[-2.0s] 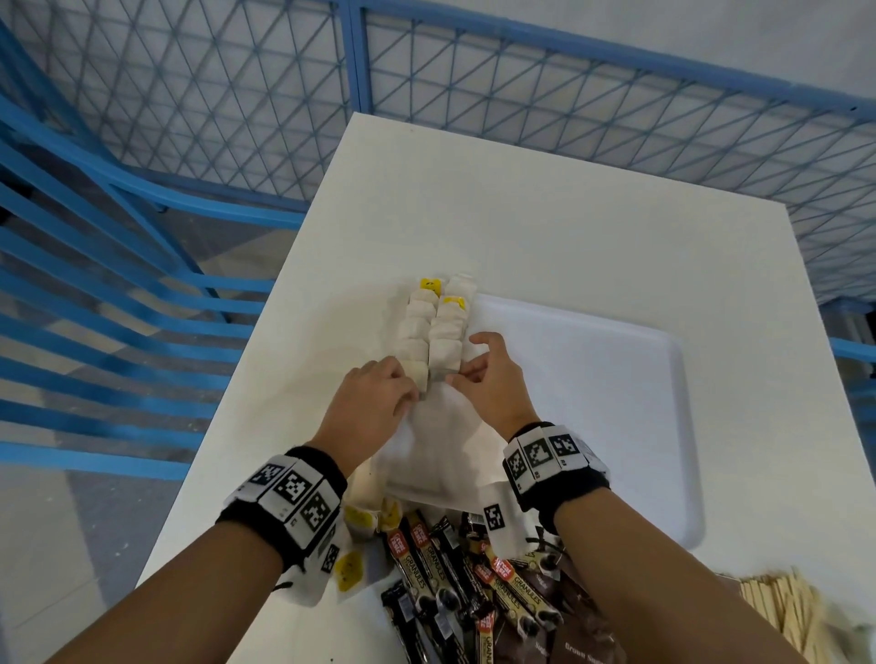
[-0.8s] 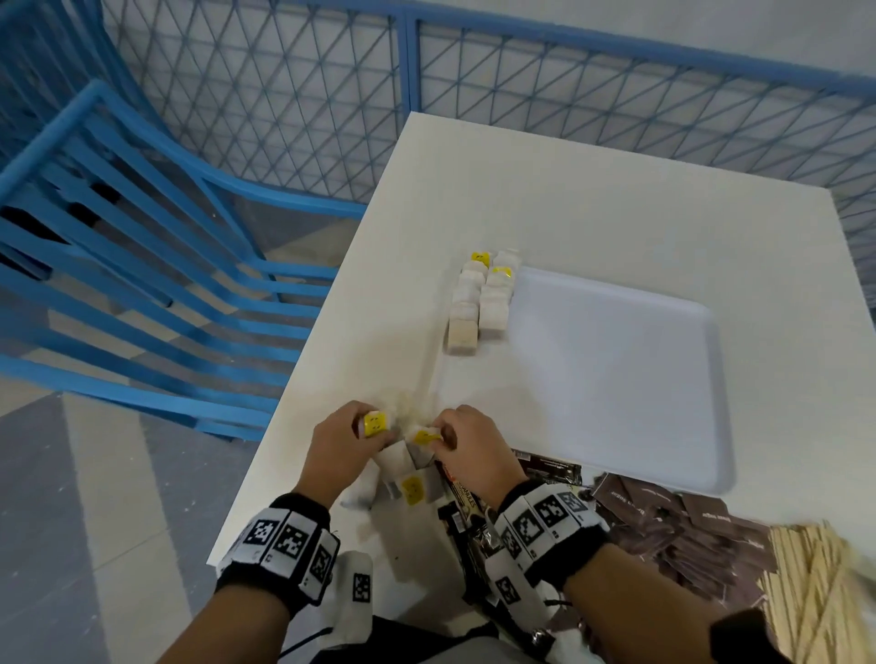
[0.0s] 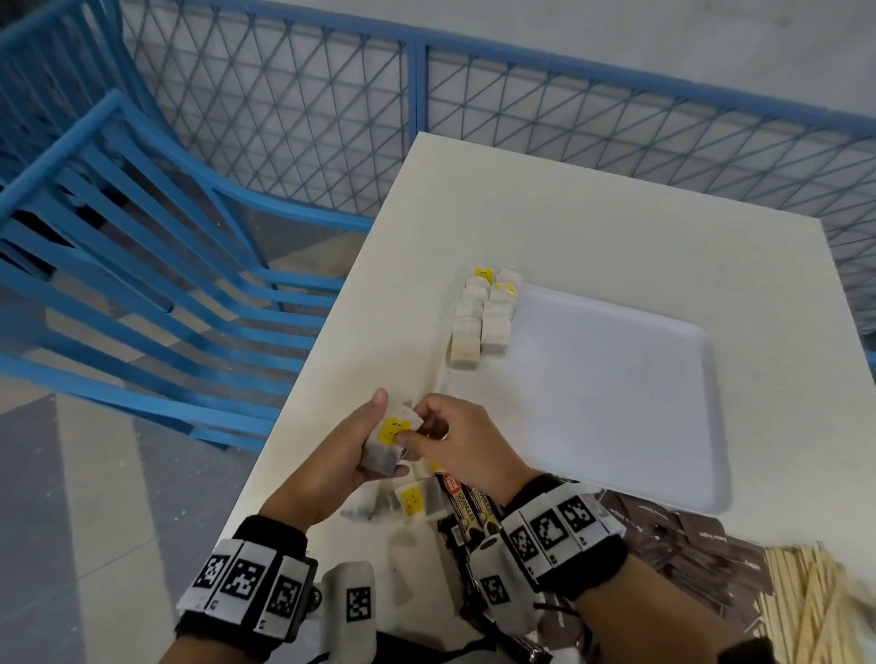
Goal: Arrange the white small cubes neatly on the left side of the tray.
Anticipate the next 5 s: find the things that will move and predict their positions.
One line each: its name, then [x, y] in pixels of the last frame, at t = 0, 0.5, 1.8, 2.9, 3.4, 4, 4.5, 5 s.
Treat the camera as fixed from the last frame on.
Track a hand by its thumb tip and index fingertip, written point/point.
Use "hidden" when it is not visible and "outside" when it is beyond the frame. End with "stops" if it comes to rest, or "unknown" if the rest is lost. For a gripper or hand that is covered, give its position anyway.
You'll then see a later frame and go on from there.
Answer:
white tea bag with yellow tag: hidden hidden hidden [444, 432] [456, 422] [462, 402] [466, 402] [498, 398]
white tea bag with yellow tag: [390, 435] [317, 456] [309, 451] [408, 398] [400, 394] [408, 398] [413, 401] [390, 401]
left hand: [392, 393]/[420, 416] [342, 463]/[338, 441] [337, 450]/[338, 443] [446, 392]/[449, 378] [434, 390]/[441, 376] [457, 421]/[450, 379] [464, 405]/[455, 377] [426, 406]/[428, 381]
right hand: [397, 434]/[405, 428] [434, 457]/[443, 431] [405, 475]/[395, 452] [440, 400]/[448, 386] [462, 391]/[464, 395] [465, 396]/[458, 385] [469, 400]/[474, 388] [500, 388]/[497, 383]

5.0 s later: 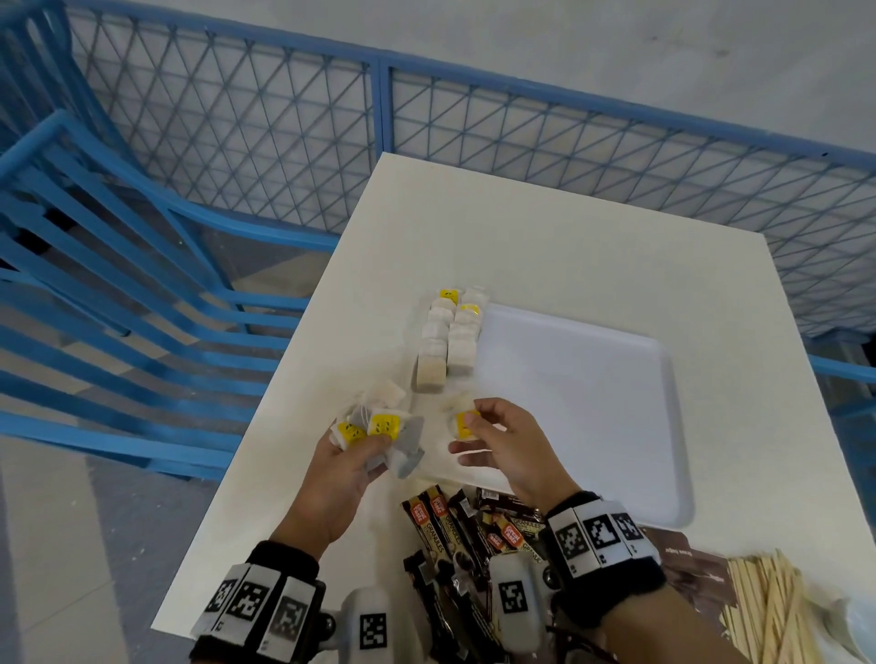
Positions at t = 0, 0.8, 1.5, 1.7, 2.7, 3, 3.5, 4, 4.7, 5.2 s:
white tea bag with yellow tag: [463, 423] [461, 375] [459, 362] stops
white tea bag with yellow tag: [386, 427] [352, 429] [360, 428] [361, 424] [439, 388] [430, 385] stops
white tea bag: hidden hidden hidden hidden hidden hidden hidden [412, 382] [464, 388] [455, 380]
white tea bag with yellow tag: [350, 433] [319, 436] [325, 434] [328, 431] [333, 434] [328, 434] [346, 432] stops
left hand: [389, 436]/[391, 409] [350, 439]/[355, 414] [359, 435]/[362, 411] [363, 430]/[368, 408] [371, 443]/[371, 409] [366, 444]/[369, 410] [387, 439]/[382, 409] [395, 448]/[391, 415] [387, 451]/[386, 421] [389, 449]/[382, 420]
right hand: [464, 413]/[461, 408] [462, 371]/[454, 358] [458, 359]/[457, 341] [460, 347]/[461, 331] [440, 392]/[450, 382] [424, 394]/[444, 377] [436, 371]/[448, 365] [415, 387]/[423, 388] [469, 380]/[467, 382] [460, 372]/[472, 374]

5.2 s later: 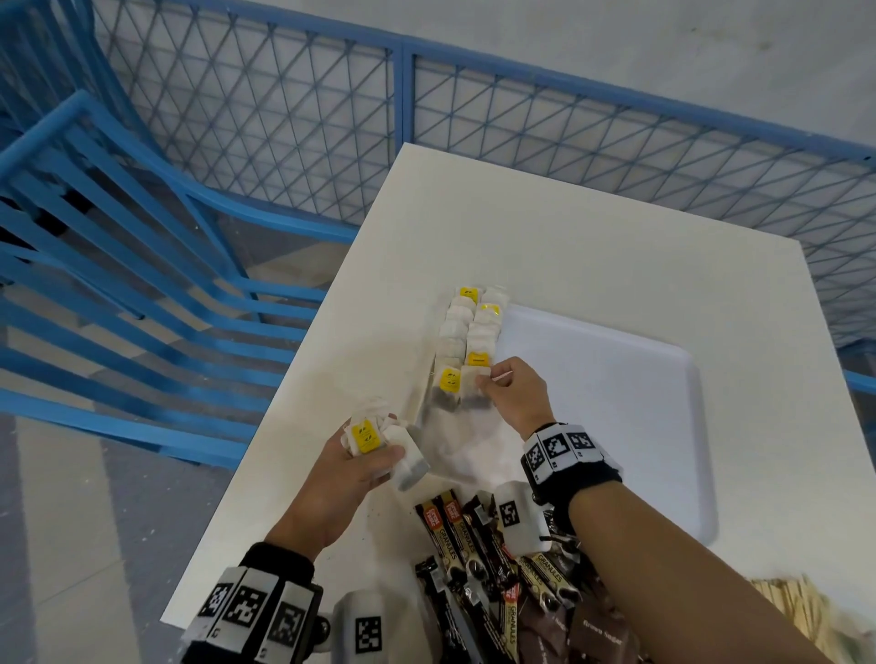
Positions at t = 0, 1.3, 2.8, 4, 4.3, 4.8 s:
white tea bag: [405, 459] [439, 420] [441, 402] stops
white tea bag with yellow tag: [365, 435] [340, 432] [356, 434] [385, 436] [378, 438] [369, 438]
left hand: [406, 454]/[399, 422] [371, 434]/[373, 415] [384, 439]/[389, 425] [402, 436]/[419, 436] [396, 439]/[412, 435] [387, 440]/[401, 435]
right hand: [479, 374]/[491, 377] [447, 424]/[450, 418] [456, 442]/[454, 428] [458, 394]/[481, 374] [465, 415]/[478, 396] [457, 424]/[460, 414]

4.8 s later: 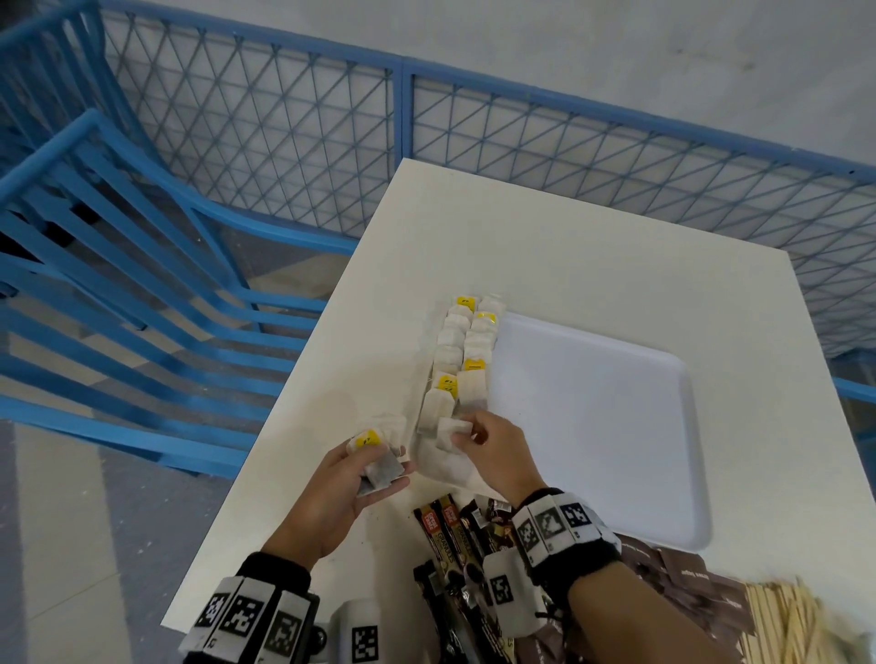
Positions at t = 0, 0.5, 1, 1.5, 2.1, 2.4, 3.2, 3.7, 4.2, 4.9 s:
white tea bag: [453, 433] [470, 406] [470, 401] stops
white tea bag: hidden hidden [414, 422] [451, 421] [469, 423] [468, 411] stops
white tea bag with yellow tag: hidden hidden hidden hidden [395, 437] [419, 431] [434, 423] stops
white tea bag: hidden hidden hidden hidden hidden hidden [394, 437] [437, 437] [476, 445] [468, 429]
white tea bag with yellow tag: [368, 442] [372, 444] [390, 436] [392, 443] [379, 451] [388, 444] [362, 449] [396, 442] [434, 451] [445, 449]
left hand: [386, 443]/[399, 439] [389, 445]/[402, 441] [408, 438]/[415, 425] [409, 444]/[422, 436] [397, 440]/[414, 431] [416, 443]/[423, 432] [389, 444]/[394, 441] [417, 438]/[431, 435] [434, 449]/[440, 440] [440, 444]/[445, 439]
right hand: [454, 429]/[457, 420] [473, 407]/[492, 385] [437, 409]/[439, 404] [456, 427]/[451, 427] [479, 415]/[493, 397] [423, 439]/[426, 434] [429, 432]/[447, 411] [433, 443]/[436, 438] [475, 444]/[480, 440] [470, 435]/[484, 420]

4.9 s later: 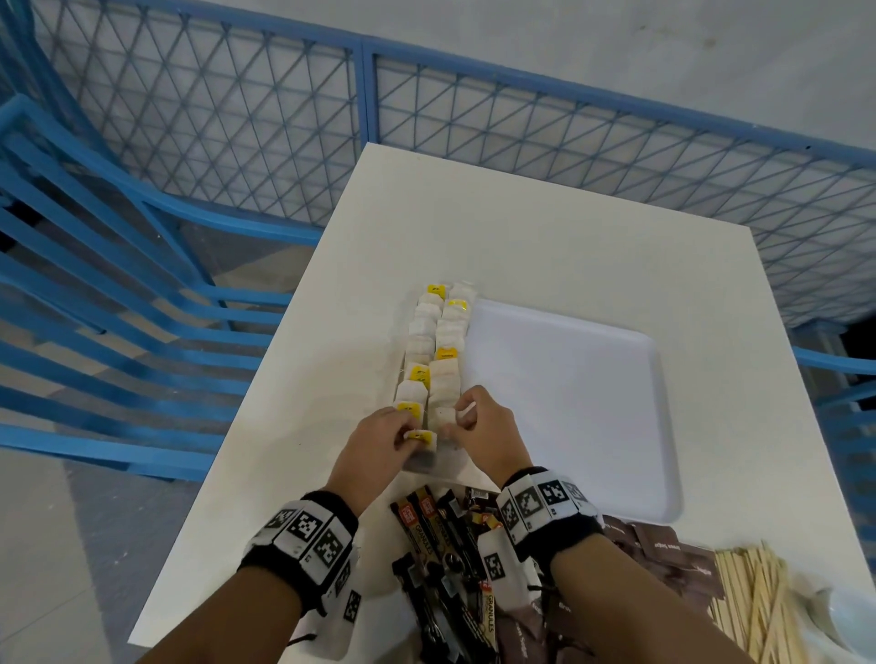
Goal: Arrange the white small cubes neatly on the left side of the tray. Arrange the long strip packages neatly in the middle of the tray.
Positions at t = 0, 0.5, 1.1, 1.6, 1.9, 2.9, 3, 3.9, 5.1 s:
bunch of black coffee stick packets: [443, 559] [443, 559] [461, 650] outside outside outside outside outside outside
left hand: [415, 436]/[419, 430] [401, 445]/[406, 440] [399, 564]/[456, 543] [391, 553]/[450, 536] [429, 532]/[433, 521] [413, 535]/[404, 523] [407, 528]/[395, 529] [414, 591]/[390, 550] [531, 472]/[553, 464]
right hand: [444, 425]/[458, 409] [482, 426]/[487, 419] [510, 553]/[513, 536] [497, 566]/[507, 539] [477, 577]/[496, 550] [465, 577]/[481, 592] [480, 564]/[502, 583] [472, 564]/[470, 549] [563, 483]/[497, 437]

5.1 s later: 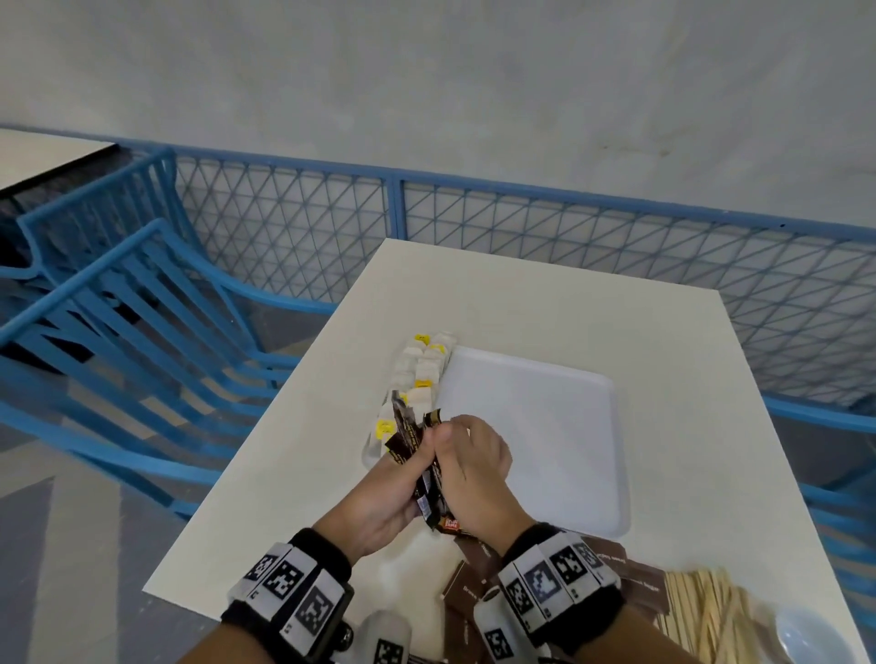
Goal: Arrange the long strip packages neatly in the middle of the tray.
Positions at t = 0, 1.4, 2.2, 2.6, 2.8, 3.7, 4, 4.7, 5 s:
bunch of black coffee stick packets: [422, 463] [368, 429] [394, 410] [378, 394] [387, 389] [331, 390] [342, 384] [398, 373] [383, 364]
black and gold coffee stick packet: hidden hidden [409, 402] [431, 402] [441, 391] [473, 354] [472, 352] [459, 328] [459, 328]
black and gold coffee stick packet: hidden hidden hidden [398, 389] [400, 390] [348, 386] [358, 378] [419, 375] [440, 380]
left hand: [432, 426]/[463, 435] [394, 425]/[394, 425] [419, 408]/[422, 400] [406, 386]/[403, 385] [414, 389]/[403, 380] [355, 386]/[351, 386] [367, 378]/[363, 383] [425, 378]/[422, 366] [412, 367]/[409, 362]
right hand: [447, 425]/[432, 423] [397, 523]/[407, 496] [401, 441]/[419, 432] [443, 414]/[438, 406] [462, 401]/[457, 393] [487, 352]/[502, 355] [487, 351]/[506, 352] [417, 368]/[419, 369] [434, 363]/[428, 368]

